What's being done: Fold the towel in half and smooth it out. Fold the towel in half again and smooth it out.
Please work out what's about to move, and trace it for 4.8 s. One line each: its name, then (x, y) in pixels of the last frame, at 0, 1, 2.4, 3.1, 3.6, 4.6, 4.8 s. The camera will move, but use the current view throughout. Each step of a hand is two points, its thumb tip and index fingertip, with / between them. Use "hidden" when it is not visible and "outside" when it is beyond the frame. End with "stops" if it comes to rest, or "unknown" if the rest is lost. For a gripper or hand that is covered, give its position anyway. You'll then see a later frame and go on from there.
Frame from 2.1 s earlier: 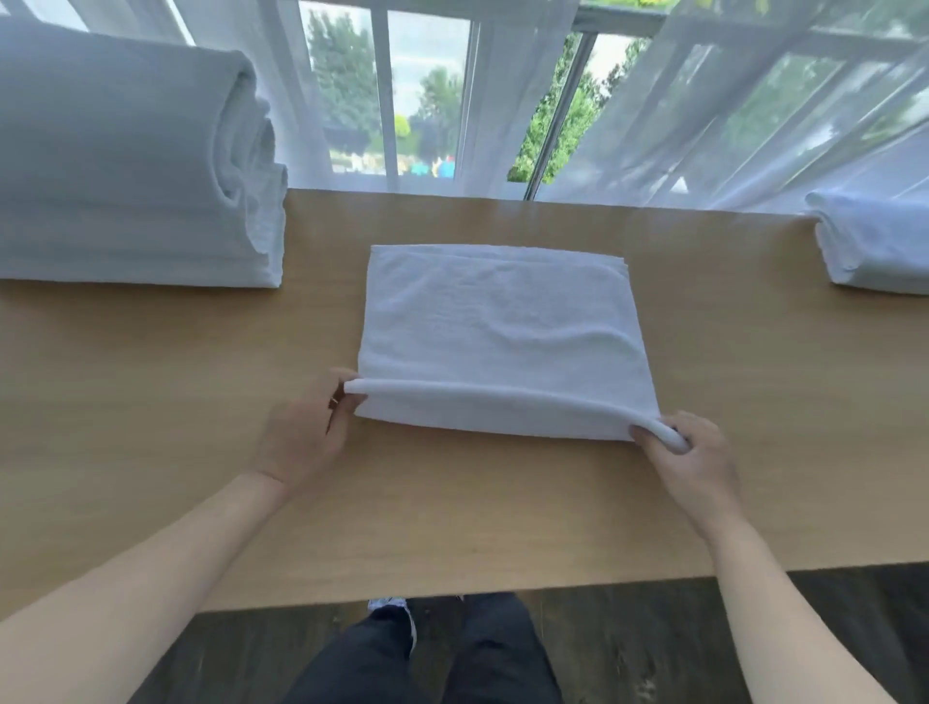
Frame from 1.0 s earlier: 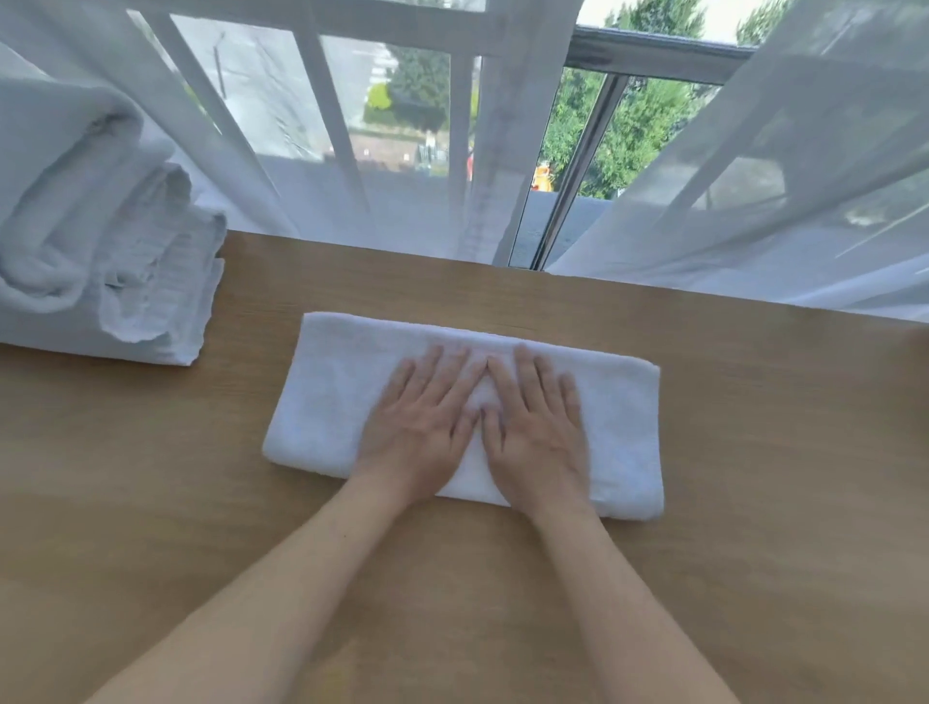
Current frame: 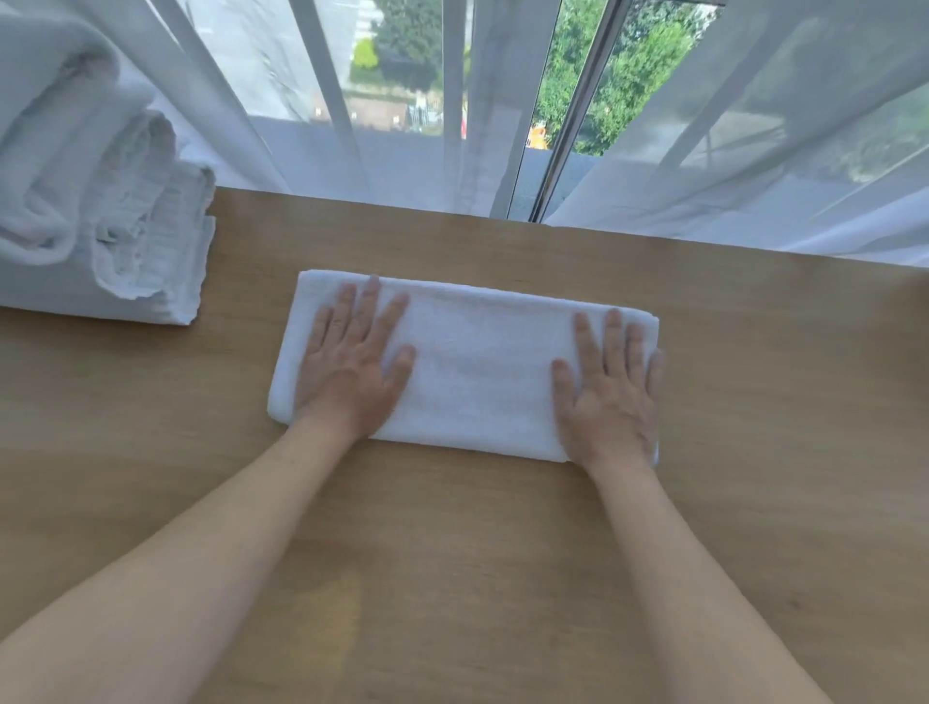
plain white towel: (467, 366) (428, 359) outside outside outside outside outside
left hand: (401, 344)/(393, 291) (174, 180)/(167, 160) outside outside outside (153, 378)/(222, 259) (574, 679)/(570, 506)
right hand: (563, 364)/(589, 316) (617, 306)/(633, 295) outside/(46, 20) outside outside (261, 377)/(379, 288) outside/(767, 602)

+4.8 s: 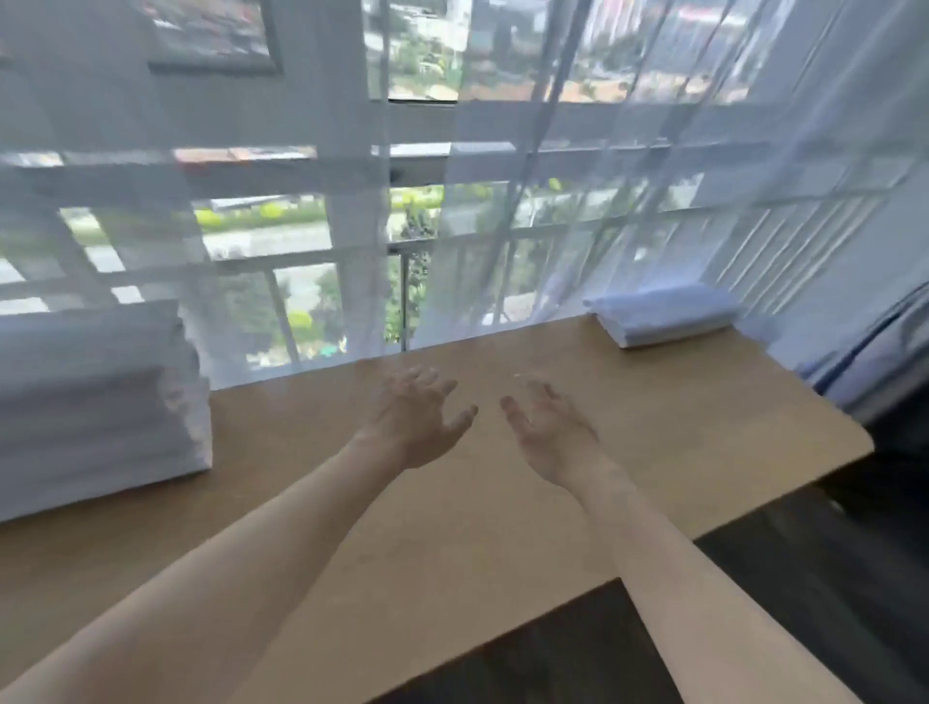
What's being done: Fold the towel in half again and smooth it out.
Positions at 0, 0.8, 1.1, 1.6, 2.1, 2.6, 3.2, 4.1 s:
plain white towel: (668, 309) (668, 309) (668, 309) (668, 309) (665, 304) (665, 300) (621, 305) (245, 376)
left hand: (474, 408)/(456, 382) (696, 372)/(670, 366) (701, 337)/(671, 347) (683, 331)/(673, 316) (663, 321)/(654, 311) (650, 307)/(640, 303) (595, 335)/(598, 320) (173, 430)/(115, 435)
right hand: (507, 397)/(517, 374) (734, 361)/(728, 354) (739, 329)/(731, 326) (717, 316)/(708, 305) (694, 313)/(682, 298) (701, 298)/(684, 289) (669, 289)/(648, 274) (343, 316)/(302, 292)

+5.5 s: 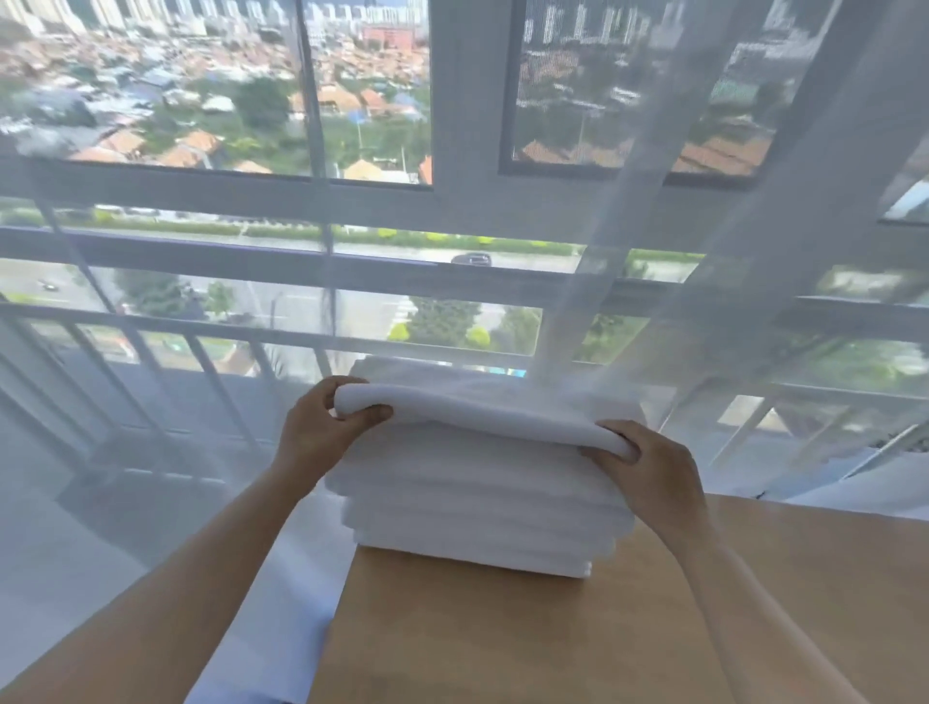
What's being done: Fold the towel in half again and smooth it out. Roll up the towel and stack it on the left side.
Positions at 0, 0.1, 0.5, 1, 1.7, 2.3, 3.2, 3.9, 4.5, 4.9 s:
plain white towel: (486, 406) (486, 400) (496, 410) (507, 409) (479, 431) (475, 429) (487, 431) (512, 437) stops
left hand: (393, 410)/(371, 386) (392, 394)/(367, 381) (376, 367)/(374, 373) (399, 339)/(390, 360) (362, 385)/(353, 392) (424, 391)/(418, 369) (455, 411)/(445, 394) outside/(920, 632) outside outside
right hand: (585, 446)/(588, 430) (587, 445)/(589, 429) (606, 424)/(638, 423) (628, 387)/(641, 411) (605, 426)/(619, 426) (530, 412)/(537, 394) (561, 424)/(575, 414) outside outside outside

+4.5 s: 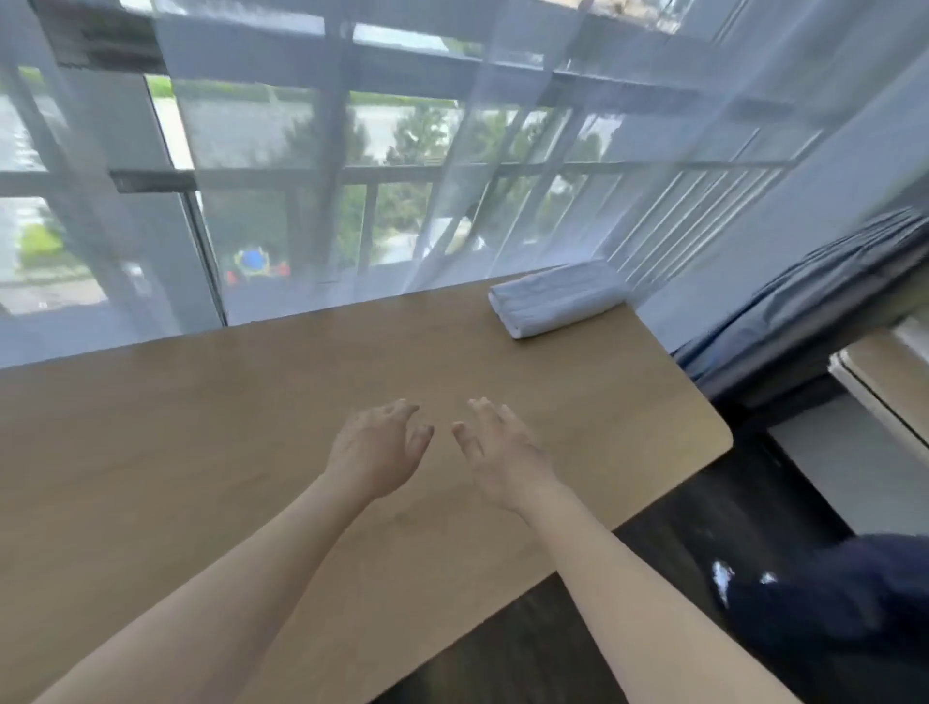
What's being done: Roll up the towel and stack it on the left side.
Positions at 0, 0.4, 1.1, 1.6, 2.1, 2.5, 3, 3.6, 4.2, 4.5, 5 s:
grid-textured white towel: (559, 298) (559, 298) (559, 298) (542, 298) (529, 307) (508, 317) (352, 390) outside hidden outside outside
left hand: (429, 425)/(416, 406) (523, 359)/(506, 347) (580, 320)/(566, 287) (543, 319)/(535, 291) (530, 303)/(516, 303) (521, 318)/(492, 311) (320, 491)/(280, 445) outside unknown
right hand: (459, 423)/(474, 398) (556, 362)/(565, 348) (589, 313)/(590, 280) (583, 303)/(578, 282) (584, 309)/(563, 288) (568, 296)/(548, 277) (448, 339)/(412, 305) outside outside outside outside

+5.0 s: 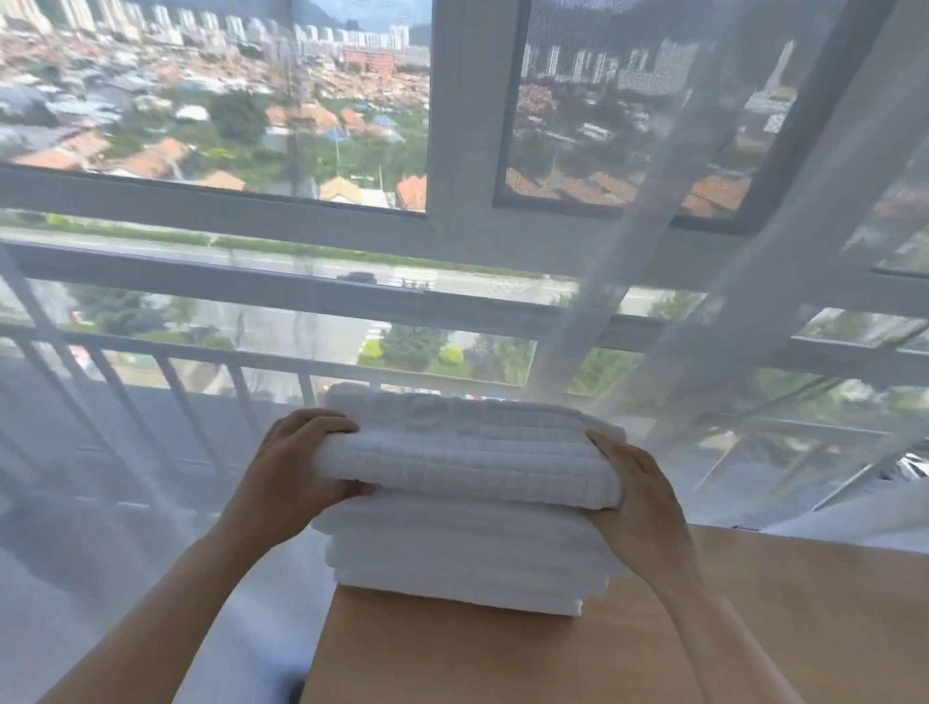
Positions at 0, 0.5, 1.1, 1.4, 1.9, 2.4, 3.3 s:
grid-textured white towel: (467, 450) (476, 446) (474, 459) (474, 459) (471, 448) (479, 457) (486, 457)
left hand: (368, 492)/(357, 434) (369, 361)/(357, 400) (369, 403)/(345, 442) (365, 395)/(333, 429) (367, 392)/(336, 425) (381, 399)/(343, 425) (409, 411)/(392, 388)
right hand: (576, 504)/(590, 433) (614, 431)/(616, 458) (619, 451)/(622, 452) (622, 444)/(622, 454) (615, 443)/(619, 445) (631, 453)/(632, 465) (589, 440)/(585, 420)

